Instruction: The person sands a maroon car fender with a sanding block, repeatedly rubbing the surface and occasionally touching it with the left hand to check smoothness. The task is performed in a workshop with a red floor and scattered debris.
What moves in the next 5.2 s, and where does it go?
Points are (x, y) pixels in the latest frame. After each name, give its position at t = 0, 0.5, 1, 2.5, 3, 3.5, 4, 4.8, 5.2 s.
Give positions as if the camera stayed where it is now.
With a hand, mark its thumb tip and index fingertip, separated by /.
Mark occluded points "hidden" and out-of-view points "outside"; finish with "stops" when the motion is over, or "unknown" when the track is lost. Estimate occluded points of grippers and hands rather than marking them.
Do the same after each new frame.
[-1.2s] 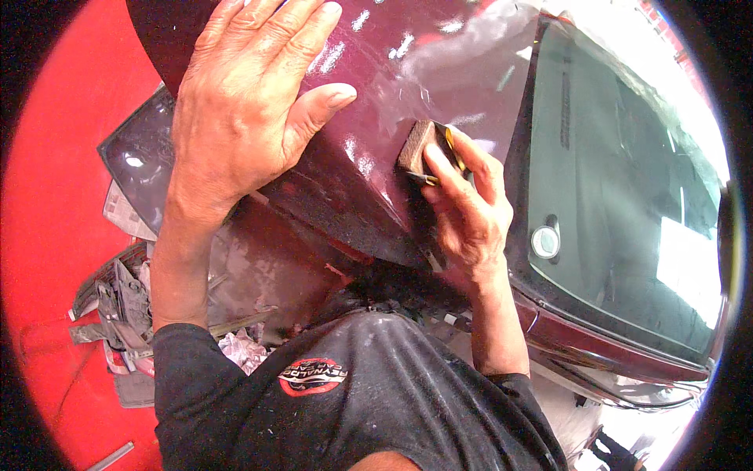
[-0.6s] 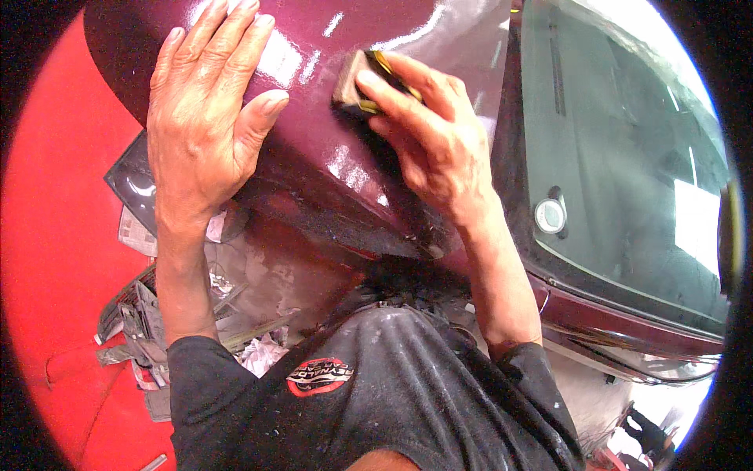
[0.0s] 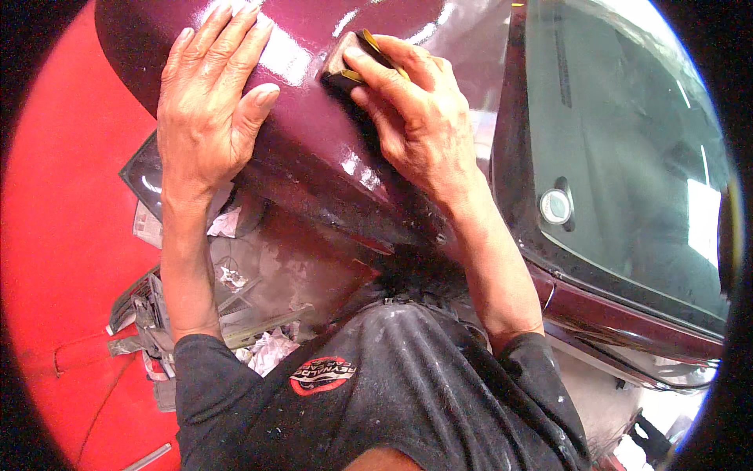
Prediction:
sanding block with sandpaper: (354, 64) (494, 139) (498, 170) (362, 96) (379, 78) (479, 179) (503, 223) (402, 116) (393, 108)
left hand: (283, 88)/(269, 21) (445, 244)/(443, 151) (384, 172)/(367, 68) (233, 82)/(247, 30) (245, 75)/(259, 25) (376, 145)/(340, 31) (460, 227)/(464, 157) (252, 77)/(211, 18) (257, 84)/(209, 26)
right hand: (367, 102)/(359, 58) (493, 152)/(507, 116) (501, 171)/(503, 144) (356, 128)/(366, 86) (372, 95)/(389, 69) (476, 189)/(495, 165) (500, 238)/(511, 208) (413, 153)/(395, 114) (406, 143)/(379, 104)

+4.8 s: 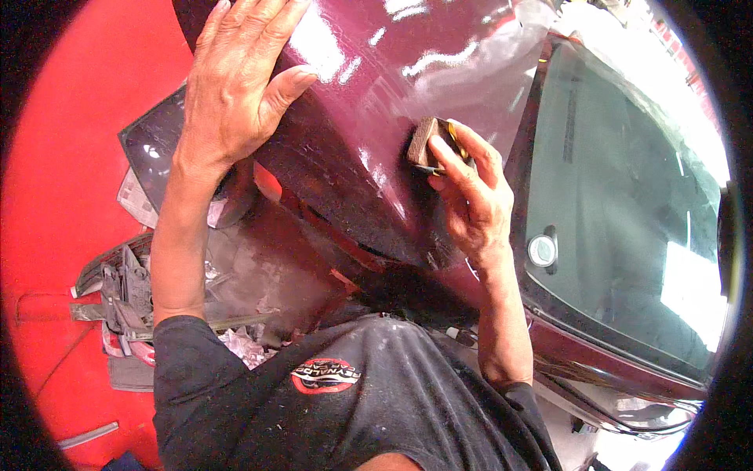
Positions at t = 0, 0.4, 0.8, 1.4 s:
sanding block with sandpaper: (434, 146) (428, 137) (425, 131) (422, 133)
right hand: (433, 181)/(431, 143) (429, 171)/(419, 131) (422, 165)/(412, 123) (419, 167)/(413, 122)

